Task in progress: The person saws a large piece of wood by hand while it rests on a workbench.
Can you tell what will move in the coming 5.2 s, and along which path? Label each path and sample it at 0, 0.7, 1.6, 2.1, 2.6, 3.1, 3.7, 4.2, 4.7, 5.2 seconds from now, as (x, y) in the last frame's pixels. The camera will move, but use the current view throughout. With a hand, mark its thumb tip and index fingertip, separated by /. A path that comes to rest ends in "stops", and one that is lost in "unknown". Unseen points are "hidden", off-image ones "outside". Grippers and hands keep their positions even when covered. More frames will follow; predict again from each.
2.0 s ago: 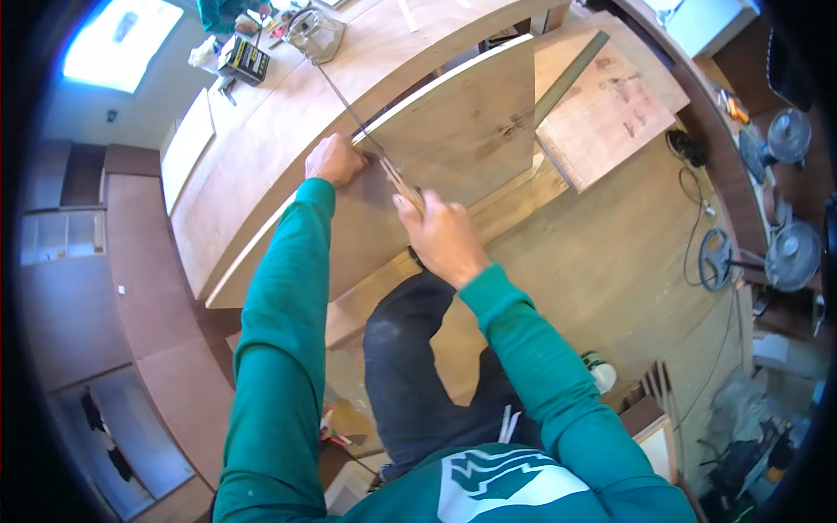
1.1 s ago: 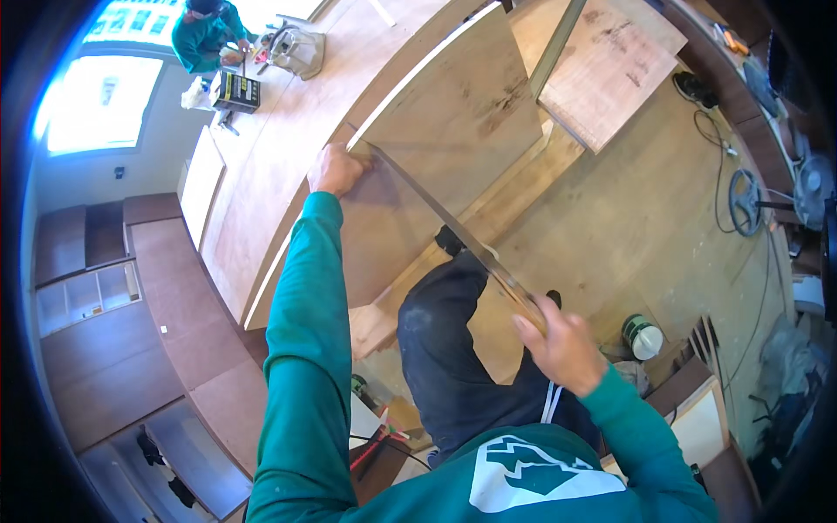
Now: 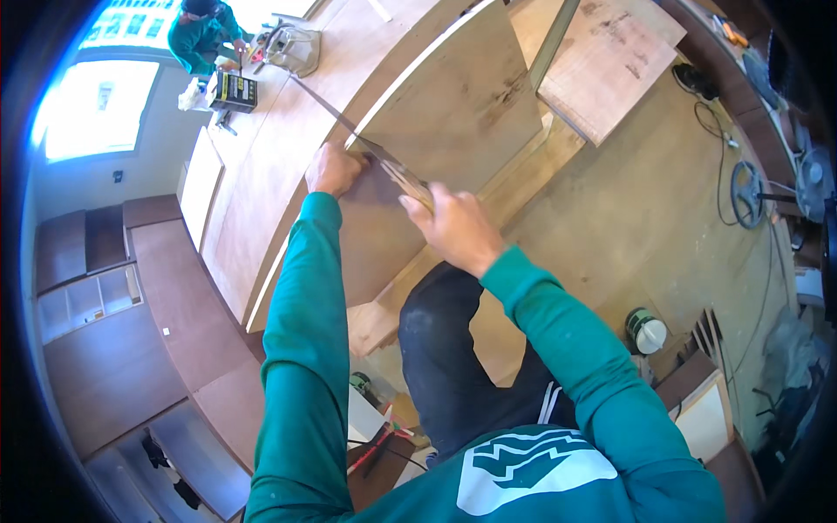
hand saw with wooden handle: (373, 148) (364, 149) (458, 232) (396, 168) (370, 150) (364, 173) (411, 203) (372, 154) (416, 215) (427, 220)
left hand: (363, 160)/(352, 155) (359, 161)/(346, 160) (357, 158)/(343, 153) (367, 163)/(352, 159) (362, 167)/(348, 161) (358, 179)/(344, 173) (359, 165)/(346, 160) (368, 164)/(358, 156) (370, 169)/(347, 166) (360, 170)/(345, 164)
right hand: (408, 203)/(438, 209) (400, 208)/(429, 211) (515, 321)/(532, 297) (431, 236)/(457, 234) (405, 206)/(435, 207) (399, 219)/(426, 223) (471, 259)/(490, 263) (410, 192)/(444, 201) (457, 265)/(481, 261) (487, 304)/(500, 278)

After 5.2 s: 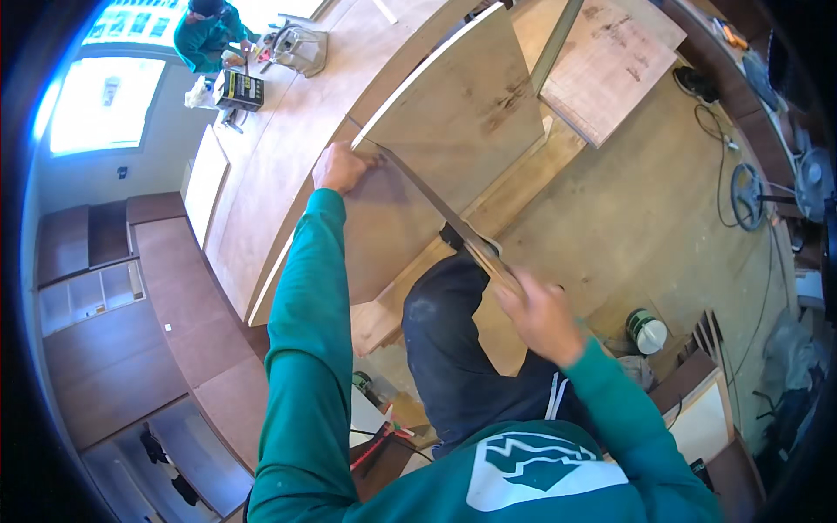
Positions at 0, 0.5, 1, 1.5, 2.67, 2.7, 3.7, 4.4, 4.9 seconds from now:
hand saw with wooden handle: (442, 209) (392, 148) (405, 151) (470, 226) (472, 234) (475, 236) (366, 151) (474, 234) (394, 158)
left hand: (378, 163)/(363, 157) (379, 157)/(366, 153) (385, 157)/(371, 150) (375, 161)/(366, 157) (376, 163)/(360, 159) (374, 163)/(358, 160) (364, 161)/(354, 152) (375, 135)/(365, 123) (374, 137)/(368, 122)
right hand: (498, 291)/(510, 268) (424, 197)/(449, 209) (449, 206)/(470, 210) (522, 308)/(533, 282) (518, 313)/(531, 287) (521, 319)/(535, 290) (397, 183)/(424, 195) (537, 331)/(549, 311) (419, 196)/(444, 204)

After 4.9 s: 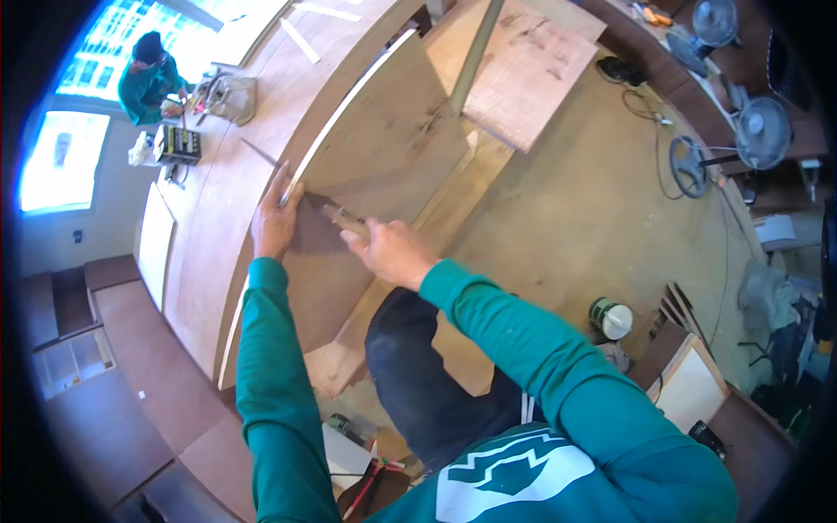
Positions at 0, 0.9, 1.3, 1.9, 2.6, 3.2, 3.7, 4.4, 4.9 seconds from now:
hand saw with wooden handle: (315, 200) (313, 194) (402, 259) (407, 262) (410, 268) (410, 263) (351, 218) (364, 226) (314, 199)
right hand: (344, 234)/(371, 237) (345, 229)/(373, 235) (469, 335)/(482, 312) (469, 333)/(479, 306) (471, 335)/(480, 310) (473, 331)/(483, 309) (402, 272)/(419, 265) (411, 281)/(430, 272) (353, 232)/(381, 231)

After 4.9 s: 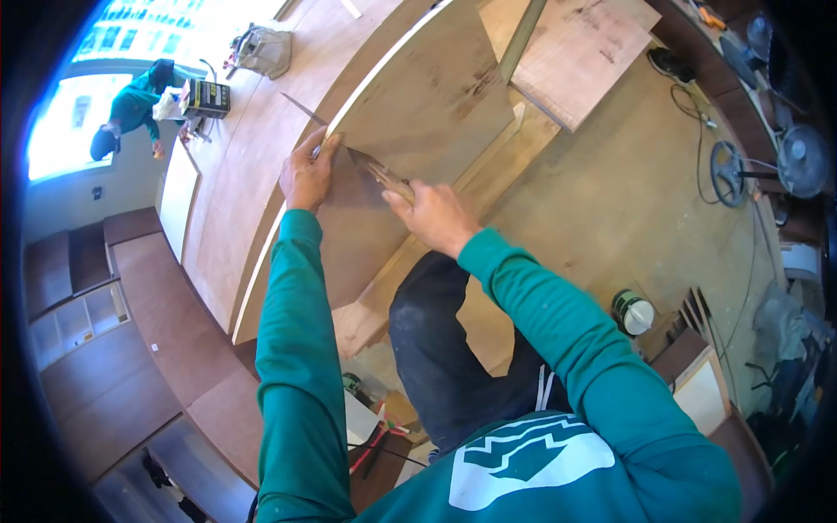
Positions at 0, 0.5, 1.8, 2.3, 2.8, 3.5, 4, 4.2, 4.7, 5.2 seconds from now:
hand saw with wooden handle: (358, 158) (397, 159) (388, 149) (394, 157) (386, 149) (389, 180) (394, 175) (397, 139) (386, 162) (406, 191)
left hand: (344, 131)/(334, 125) (357, 132)/(345, 125) (454, 474)/(448, 458) (489, 458)/(481, 440) (503, 467)/(508, 453) (538, 477)/(536, 451) (530, 470)/(527, 446) (516, 463)/(514, 437) (378, 266)/(342, 225) (364, 135)/(342, 138)
right hand: (399, 196)/(427, 198) (437, 215)/(457, 212) (428, 181)/(449, 186) (432, 183)/(455, 185) (426, 175)/(447, 172) (422, 187)/(452, 205) (423, 193)/(453, 203) (434, 177)/(462, 183) (435, 206)/(450, 195) (453, 253)/(472, 253)

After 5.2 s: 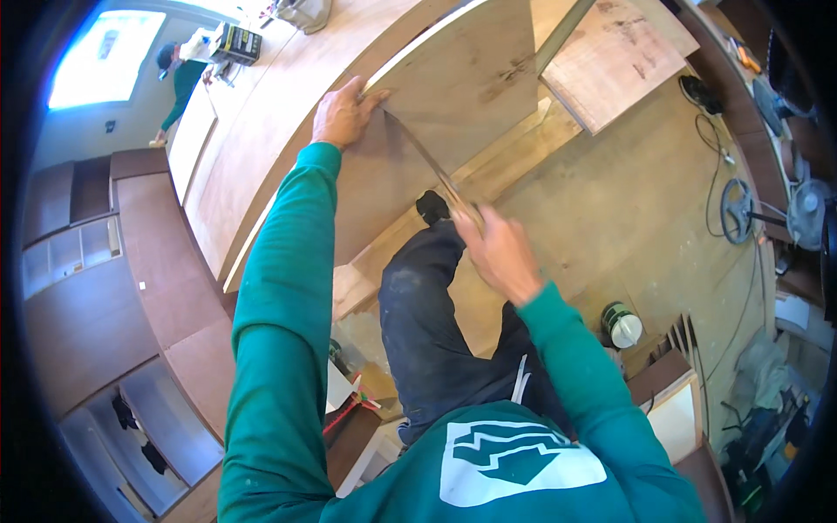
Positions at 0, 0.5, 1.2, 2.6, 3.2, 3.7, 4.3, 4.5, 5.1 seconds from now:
hand saw with wooden handle: (421, 152) (400, 114) (395, 113) (418, 141) (415, 138) (413, 139) (409, 137) (413, 139) (410, 149)
left hand: (387, 94)/(365, 94) (387, 94)/(370, 88) (379, 92)/(360, 89) (404, 128)/(394, 118) (408, 130)/(399, 125) (410, 123)/(391, 116) (405, 117)/(387, 107) (407, 124)/(389, 109) (399, 123)/(386, 112)
right hand: (458, 219)/(476, 224) (423, 158)/(448, 176) (423, 160)/(447, 173) (453, 192)/(470, 187) (455, 194)/(472, 193) (453, 193)/(468, 192) (449, 187)/(469, 185) (449, 190)/(470, 187) (445, 194)/(465, 202)

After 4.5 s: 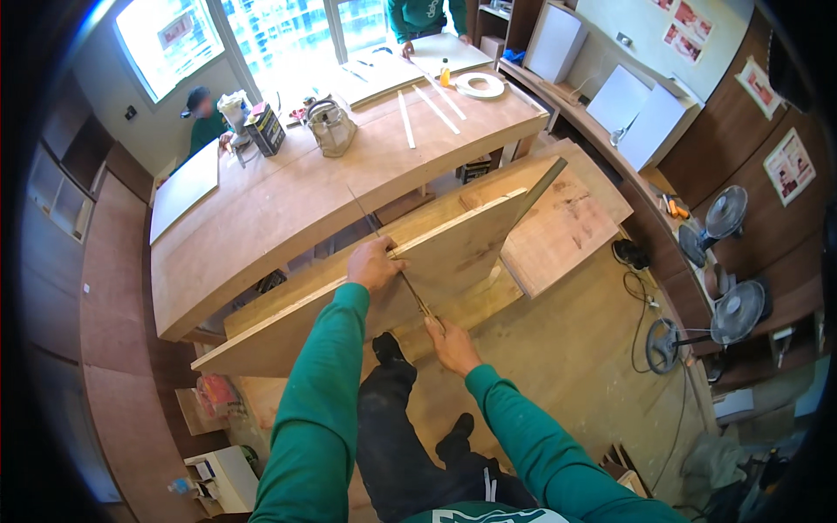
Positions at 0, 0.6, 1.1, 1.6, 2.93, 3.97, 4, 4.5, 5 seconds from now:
hand saw with wooden handle: (403, 276) (402, 283) (422, 314) (400, 254) (392, 244) (393, 256) (392, 256) (419, 304) (392, 246)
left hand: (403, 263)/(390, 248) (397, 261)/(388, 250) (389, 245)/(374, 232) (395, 242)/(379, 230) (387, 230)/(365, 206) (381, 240)/(364, 221) (375, 238)/(360, 220) (382, 237)/(365, 218) (388, 235)/(367, 213)
right hand: (425, 320)/(436, 323) (423, 322)/(431, 333) (441, 358)/(449, 364) (413, 292)/(425, 310) (401, 274)/(410, 292) (393, 281)/(403, 298) (390, 281)/(400, 298) (443, 364)/(450, 372) (397, 277)/(407, 302)

